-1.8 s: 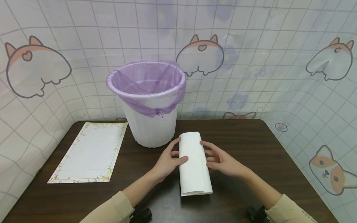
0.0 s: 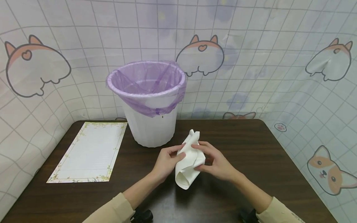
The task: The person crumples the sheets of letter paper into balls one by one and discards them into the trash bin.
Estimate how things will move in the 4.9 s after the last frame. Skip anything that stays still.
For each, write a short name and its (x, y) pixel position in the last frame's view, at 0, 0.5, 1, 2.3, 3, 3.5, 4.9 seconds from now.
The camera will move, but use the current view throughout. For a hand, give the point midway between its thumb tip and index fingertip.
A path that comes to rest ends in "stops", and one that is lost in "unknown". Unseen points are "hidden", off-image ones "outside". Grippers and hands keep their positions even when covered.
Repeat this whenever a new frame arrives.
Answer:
white sheet of letter paper: (189, 160) (193, 154) (195, 145) (189, 143) stops
left hand: (186, 149) (189, 153) (188, 146) (184, 144) (184, 144) (186, 144) (184, 141)
right hand: (192, 156) (195, 152) (197, 146) (191, 147) (190, 147) (193, 147) (194, 142)

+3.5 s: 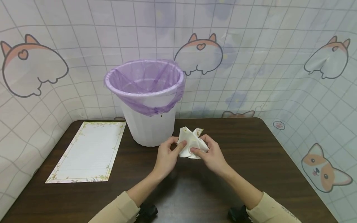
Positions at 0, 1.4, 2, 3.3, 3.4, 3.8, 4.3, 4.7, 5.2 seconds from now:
right hand: (192, 146) (193, 141) (192, 144) (197, 143) (196, 144) (194, 143) (193, 140) (193, 138) (187, 140)

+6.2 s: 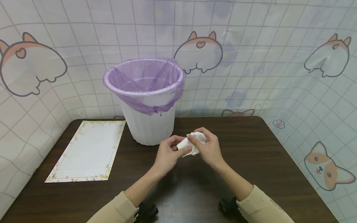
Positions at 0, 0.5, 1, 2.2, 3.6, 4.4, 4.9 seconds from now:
white sheet of letter paper: (191, 143) (193, 146) (191, 142) (184, 140) (182, 137) stops
left hand: (189, 144) (192, 148) (188, 144) (183, 139) (181, 139) (180, 131) (181, 129)

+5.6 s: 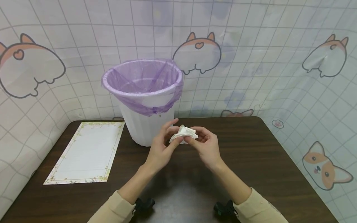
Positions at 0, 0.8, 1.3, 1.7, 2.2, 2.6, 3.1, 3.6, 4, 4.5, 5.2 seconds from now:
white sheet of letter paper: (184, 134) (184, 135) (185, 139) (185, 139) (184, 140) (182, 141) (183, 139) (182, 136) (181, 138) (181, 140) (181, 143)
left hand: (181, 131) (181, 129) (183, 137) (183, 137) (183, 139) (182, 140) (180, 139) (180, 137) (179, 139) stops
right hand: (186, 133) (186, 134) (185, 138) (185, 138) (185, 140) (183, 141) (183, 138) (184, 134) (183, 137) (185, 134) (181, 141)

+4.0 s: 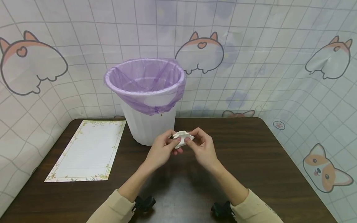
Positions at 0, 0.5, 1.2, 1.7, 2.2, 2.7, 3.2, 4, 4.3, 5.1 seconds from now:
white sheet of letter paper: (183, 138) (183, 140) (182, 142) (181, 144) (181, 141) (183, 137) (184, 135) (183, 132) (183, 132) (187, 132)
left hand: (181, 138) (180, 139) (180, 140) (180, 140) (181, 138) (180, 135) (180, 134) (178, 133) (178, 133) (170, 130)
right hand: (185, 137) (187, 134) (183, 141) (181, 143) (181, 139) (181, 136) (182, 133) (183, 131) (183, 130) (186, 129)

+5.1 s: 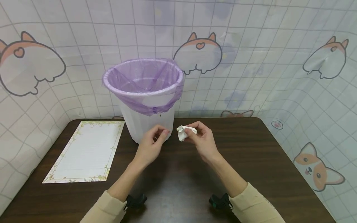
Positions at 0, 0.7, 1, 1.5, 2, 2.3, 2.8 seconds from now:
white sheet of letter paper: (185, 132) (191, 130) (193, 129) (194, 126) (196, 117) (201, 102) (185, 75)
left hand: (168, 131) (113, 102) (105, 91) (109, 85) stops
right hand: (185, 129) (190, 127) (191, 126) (192, 123) (194, 115) (197, 101) (181, 76)

